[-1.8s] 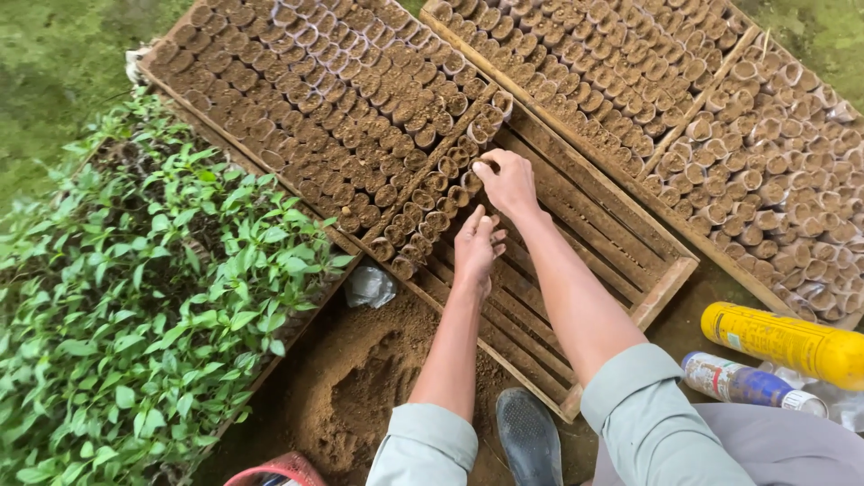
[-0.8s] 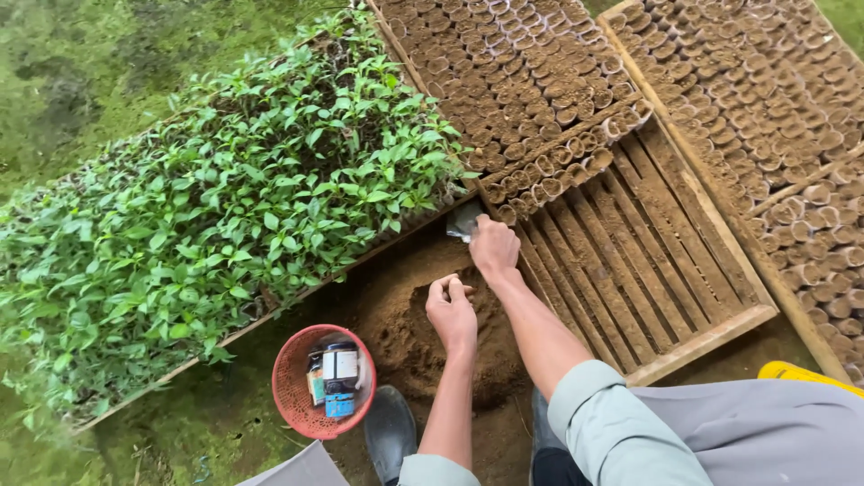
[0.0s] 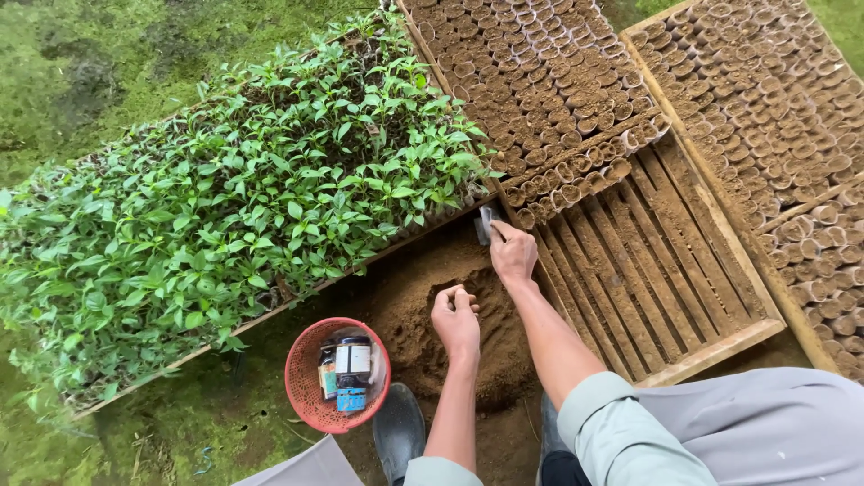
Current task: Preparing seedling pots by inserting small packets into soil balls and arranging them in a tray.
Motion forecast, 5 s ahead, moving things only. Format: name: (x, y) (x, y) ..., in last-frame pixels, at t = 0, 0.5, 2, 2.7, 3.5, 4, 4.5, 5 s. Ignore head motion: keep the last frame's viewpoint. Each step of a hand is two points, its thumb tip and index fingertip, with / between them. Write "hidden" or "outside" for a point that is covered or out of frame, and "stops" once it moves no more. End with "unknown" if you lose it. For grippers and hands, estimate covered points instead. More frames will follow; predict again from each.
small clear plastic seedling bag: hidden hidden (509, 251) (501, 249) (463, 299) (458, 313) (456, 316) (464, 300)
left hand: (460, 293)/(463, 288) (485, 255)/(483, 241) (470, 214)/(484, 223) (481, 255)/(487, 258) (456, 302)/(453, 301) (457, 315)/(451, 309) stops
right hand: (492, 228)/(490, 223) (490, 234)/(490, 232) (505, 263)/(504, 258) (498, 264)/(498, 259) (481, 300)/(478, 291) (464, 319)/(464, 310) (461, 317)/(460, 310) (469, 304)/(465, 300)

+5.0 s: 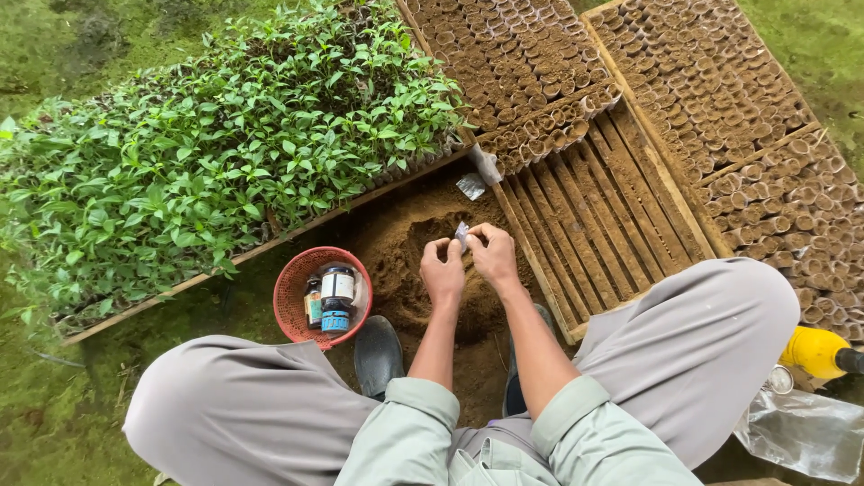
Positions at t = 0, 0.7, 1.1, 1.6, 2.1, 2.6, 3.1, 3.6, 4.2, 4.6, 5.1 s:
small clear plastic seedling bag: (462, 235) (450, 237) (445, 232) (449, 235) (443, 239) (443, 245) (417, 245) (421, 248) stops
left hand: (457, 243)/(450, 242) (445, 246)/(447, 248) (446, 245)/(449, 246) (452, 247)/(449, 246) (441, 243)/(442, 243) (439, 253)/(440, 254) (411, 251)/(411, 254) (413, 252)/(412, 254) (427, 255)/(427, 255) stops
right hand: (466, 240)/(463, 236) (462, 241)/(457, 239) (450, 241)/(453, 230) (455, 240)/(452, 235) (450, 244)/(446, 241) (451, 246)/(451, 244) (432, 289)/(434, 258) (436, 257)/(434, 250) (434, 256)/(439, 253) (440, 247)/(439, 246) (433, 252)/(430, 243)

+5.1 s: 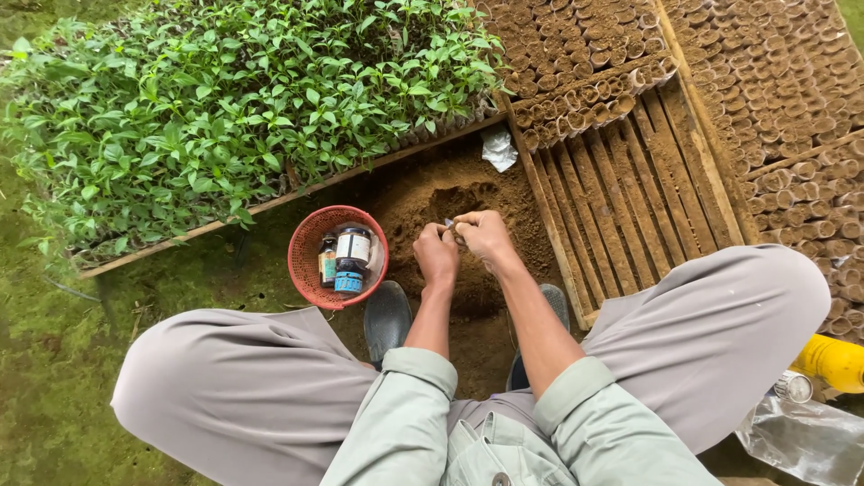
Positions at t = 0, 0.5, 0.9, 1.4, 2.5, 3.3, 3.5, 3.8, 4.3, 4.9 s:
right hand: (458, 227)/(455, 218) (462, 226)/(456, 213) (458, 231)/(460, 225) (460, 224)/(459, 216) (455, 235)/(460, 229) (466, 224)/(466, 226) (468, 223)/(466, 223) (475, 226)/(467, 221) (466, 230)/(465, 230) (473, 219)/(476, 217)

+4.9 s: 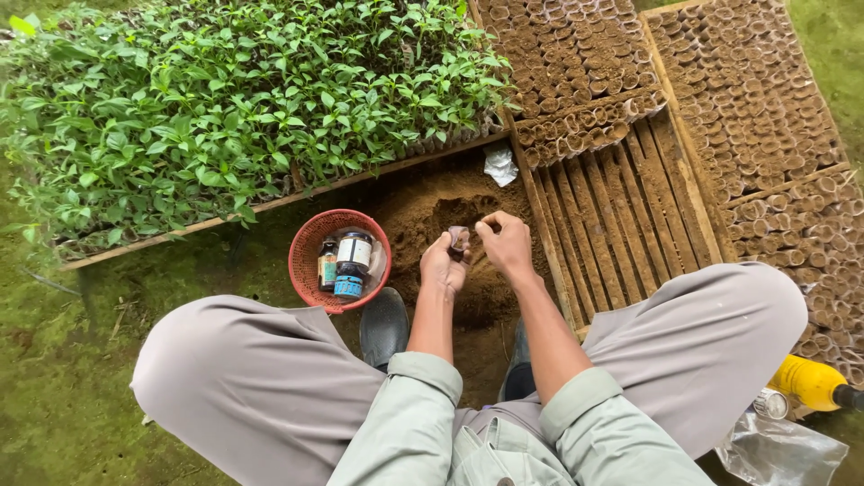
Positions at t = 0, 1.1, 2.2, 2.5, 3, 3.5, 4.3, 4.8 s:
left hand: (443, 230)/(452, 231) (424, 224)/(430, 228) (431, 219)/(436, 224) (433, 220)/(436, 225) (442, 227)/(449, 233) (440, 224)/(449, 223) (427, 223)/(440, 217) (424, 228)/(440, 223)
right hand: (477, 228)/(479, 227) (472, 226)/(469, 221) (469, 222)/(463, 211) (468, 226)/(461, 212) (465, 239)/(461, 235) (475, 237)/(458, 224) (466, 249)/(461, 235) (443, 293)/(444, 286)

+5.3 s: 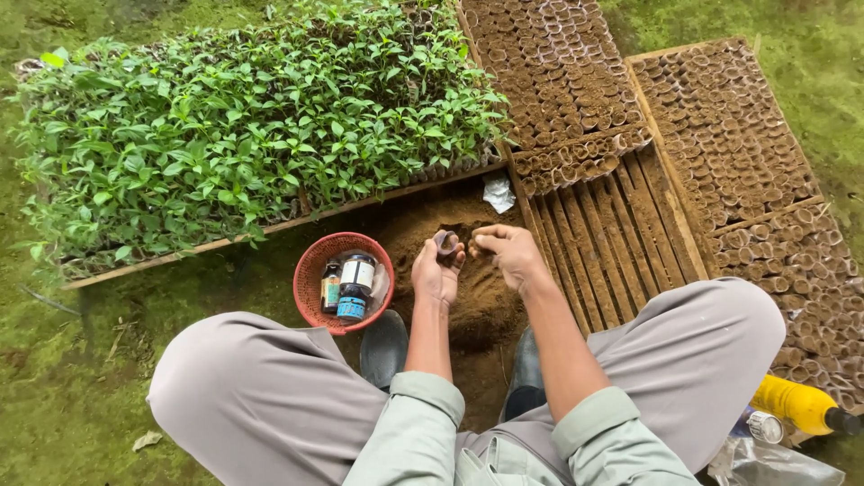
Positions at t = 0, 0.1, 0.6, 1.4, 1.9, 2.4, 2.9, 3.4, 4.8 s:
right hand: (478, 238)/(478, 229) (468, 235)/(468, 226) (470, 235)/(463, 221) (462, 253)/(448, 240) (463, 244)/(459, 237) (442, 302)/(444, 299) (461, 282)/(459, 270) (468, 223)/(467, 219) (453, 233)/(460, 226)

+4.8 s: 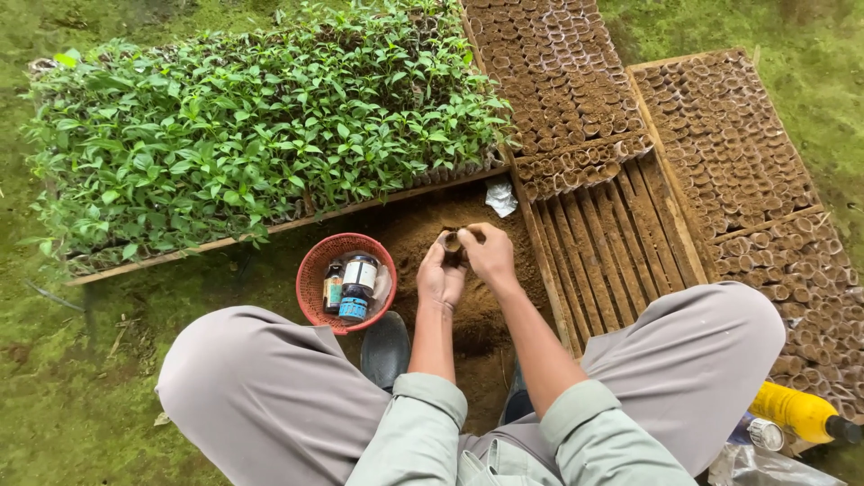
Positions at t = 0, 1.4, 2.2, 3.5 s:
small clear plastic seedling bag: (451, 244) (453, 245) (451, 247) (616, 214)
left hand: (437, 241)/(445, 230) (436, 239)/(440, 228) (436, 241)/(443, 230) (615, 225)/(602, 216)
right hand: (458, 236)/(465, 230) (459, 237)/(455, 227) (447, 241)/(455, 236) (628, 216)/(628, 207)

